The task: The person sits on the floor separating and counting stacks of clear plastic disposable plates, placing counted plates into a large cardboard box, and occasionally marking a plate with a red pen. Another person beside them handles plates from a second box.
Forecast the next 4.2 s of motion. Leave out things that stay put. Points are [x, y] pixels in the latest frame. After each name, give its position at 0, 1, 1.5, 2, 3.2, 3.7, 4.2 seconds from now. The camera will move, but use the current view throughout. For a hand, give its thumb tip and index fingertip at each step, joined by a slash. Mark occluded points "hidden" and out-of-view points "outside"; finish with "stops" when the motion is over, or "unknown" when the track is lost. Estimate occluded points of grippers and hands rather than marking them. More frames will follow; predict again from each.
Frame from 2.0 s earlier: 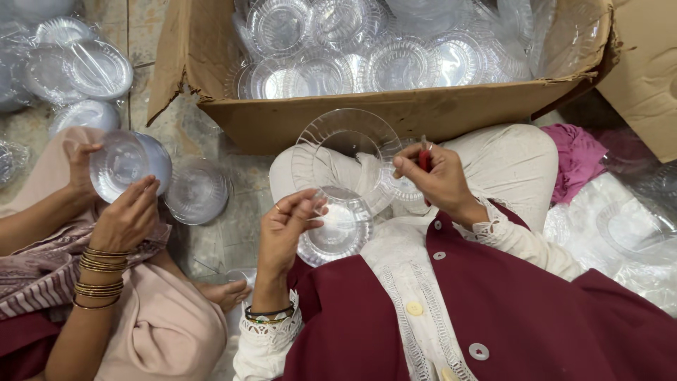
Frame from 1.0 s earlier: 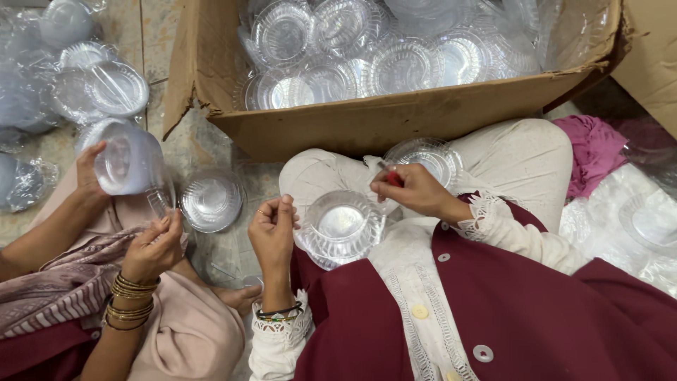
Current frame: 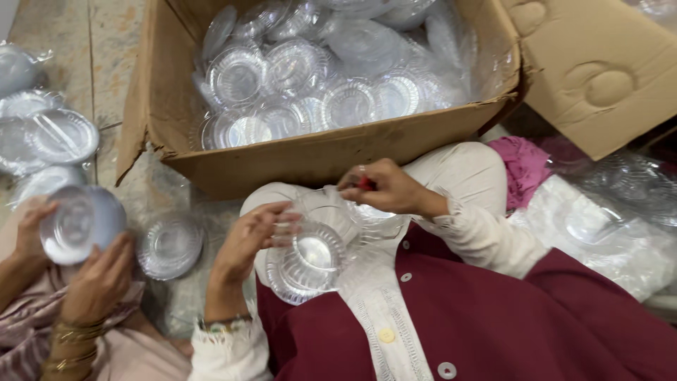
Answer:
red pen-like tool: [365, 183] [390, 185] [383, 198] [380, 190] [364, 189] [363, 188] [359, 193]
clear plastic plate: [315, 228] [327, 204] [315, 194] [308, 187] [296, 166] [292, 182] [290, 181]
left hand: [271, 218]/[289, 209] [287, 209]/[301, 202] [274, 207]/[286, 195] [272, 208]/[282, 195] [279, 199]/[280, 182] [287, 213]/[303, 216] [295, 211]/[306, 211]
right hand: [347, 195]/[344, 189] [388, 234]/[385, 184] [380, 236]/[384, 205] [368, 230]/[377, 193] [338, 225]/[362, 188] [346, 232]/[363, 188] [339, 228]/[356, 190]

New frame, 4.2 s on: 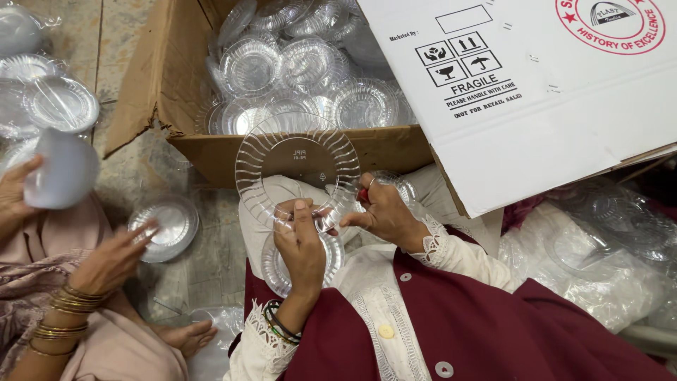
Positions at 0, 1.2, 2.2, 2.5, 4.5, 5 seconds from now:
red pen-like tool: [363, 195] [344, 203] [368, 202] [360, 214] hidden [374, 122]
bundle of flattened white cartons: [540, 85] [540, 85] [540, 85] [540, 85] [393, 61] [243, 43]
clear plastic plate: [297, 175] [287, 174] [298, 197] [296, 195] hidden hidden
left hand: [300, 205]/[310, 206] [302, 197]/[311, 194] [276, 212]/[288, 208] [278, 214]/[288, 209] [331, 127]/[333, 105] [199, 173]/[218, 153]
right hand: [341, 226]/[360, 191] [327, 214]/[344, 200] [356, 252]/[363, 201] [349, 247]/[359, 216] [508, 118]/[508, 125] [383, 74]/[392, 81]

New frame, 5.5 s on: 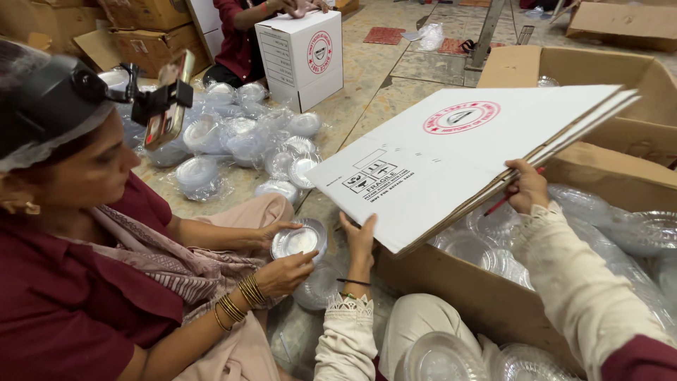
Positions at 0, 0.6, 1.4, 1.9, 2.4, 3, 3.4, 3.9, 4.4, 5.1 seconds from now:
red pen-like tool: [510, 194] [550, 251] outside outside outside outside outside outside outside outside
bundle of flattened white cartons: [460, 159] [404, 142] [404, 192] stops
clear plastic plate: hidden hidden outside outside outside [523, 359] [563, 369] outside hidden hidden
clear plastic plate: hidden hidden hidden hidden hidden outside outside [454, 358] [515, 358] [542, 364]
left hand: [369, 217]/[348, 206] [366, 178]/[343, 185] [402, 327]/[384, 309] [391, 340]/[383, 341] [395, 331]/[389, 335] [397, 319]/[394, 316] [390, 350]/[381, 348] [407, 328]/[402, 330] [446, 353]/[448, 346] [433, 353]/[416, 327]
right hand: [506, 159]/[515, 164] [527, 231]/[519, 222] outside/[558, 366] outside outside outside outside outside/[544, 373] outside outside

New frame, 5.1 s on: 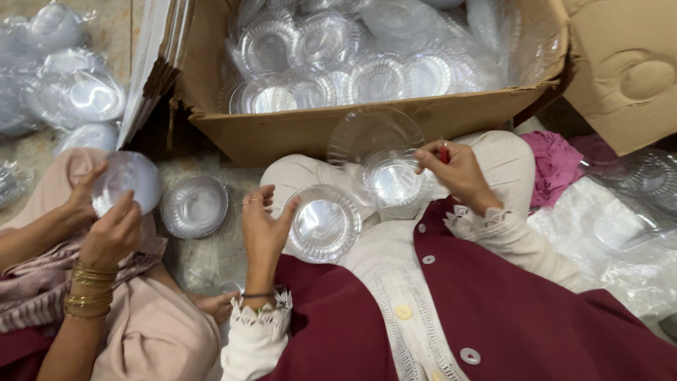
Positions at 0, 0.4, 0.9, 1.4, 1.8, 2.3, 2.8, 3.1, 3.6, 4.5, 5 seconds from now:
red pen-like tool: [443, 156] [395, 179] [387, 162] [429, 163] [426, 178] [419, 179] [429, 177] [433, 176] [459, 167] [461, 160] [357, 175]
clear plastic plate: [377, 155] [395, 178] hidden hidden hidden hidden hidden hidden hidden hidden hidden
clear plastic plate: [322, 222] [323, 223] [304, 193] [349, 178] [348, 174] [358, 169] [372, 155] [377, 150] [389, 151] [409, 171] [398, 174]
left hand: [294, 201]/[271, 190] [287, 213]/[284, 222] [262, 192]/[269, 194] [323, 180]/[328, 171] [323, 175]/[332, 172] [336, 170]/[345, 167] [355, 161]/[361, 158] [366, 167]/[371, 160] [374, 170]/[382, 165] [288, 201]/[282, 205] [286, 211]/[281, 221]
right hand: [419, 155]/[417, 160] [379, 182]/[384, 173] [369, 164]/[372, 171] [406, 164]/[402, 167] [412, 186]/[412, 168] [405, 208]/[415, 184] [412, 192]/[426, 178] [414, 190]/[427, 174] [438, 165]/[435, 162] [446, 160]/[453, 151] [345, 181]/[350, 183]

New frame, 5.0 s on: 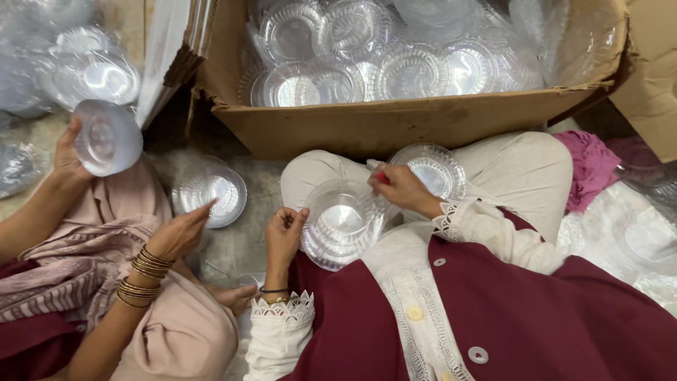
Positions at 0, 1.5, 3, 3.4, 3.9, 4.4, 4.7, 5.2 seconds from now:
red pen-like tool: [381, 177] [506, 158] [425, 160] [482, 147] [390, 177] [488, 154] [482, 154] [444, 171]
clear plastic plate: [344, 215] [424, 151] [424, 190] hidden hidden hidden hidden hidden
clear plastic plate: hidden [333, 231] [360, 173] [429, 176] [437, 183] hidden hidden hidden
clear plastic plate: hidden hidden hidden [340, 227] [343, 206] [419, 144] [434, 186] hidden
clear plastic plate: hidden hidden hidden hidden hidden [320, 200] [341, 181] [370, 174]
left hand: [305, 210]/[299, 220] [295, 211]/[291, 214] [319, 201]/[323, 190] [315, 215]/[293, 200] [306, 202]/[305, 213] [287, 203]/[287, 203] [302, 187]/[304, 188] [317, 172]/[330, 171]
right hand: [368, 182]/[373, 184] [483, 146]/[480, 150] [405, 158]/[402, 163] [465, 148]/[475, 139] [372, 187]/[375, 187] [464, 145]/[464, 147] [456, 151]/[459, 139] [421, 170]/[418, 172]

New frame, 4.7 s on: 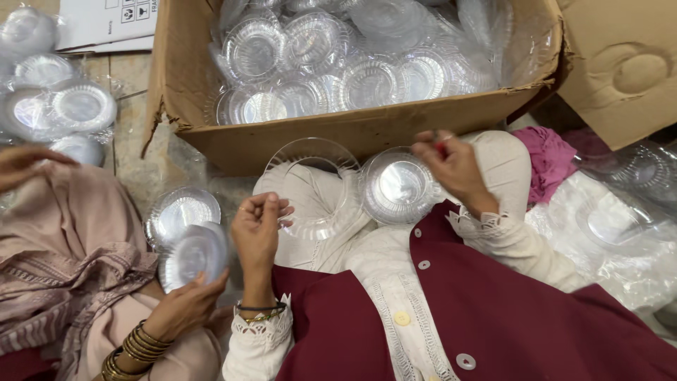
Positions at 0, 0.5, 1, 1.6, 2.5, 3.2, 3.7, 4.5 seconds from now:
red pen-like tool: [440, 150] [405, 169] [408, 168] [446, 132] outside outside outside outside
clear plastic plate: [312, 188] [337, 179] [351, 186] [395, 171] hidden hidden hidden hidden
stack of clear plastic plates: [389, 21] [389, 21] [389, 21] [389, 21] [383, 25] outside outside [361, 6]
left hand: [271, 197]/[274, 198] [282, 180]/[296, 178] [276, 160]/[297, 167] [239, 131]/[233, 125] [368, 34]/[367, 56] outside outside [335, 16]/[341, 21]
right hand: [416, 150]/[418, 138] [383, 170]/[381, 172] [385, 165]/[385, 166] [428, 133]/[437, 114] [396, 4]/outside [472, 8]/outside [404, 13]/[418, 10] outside

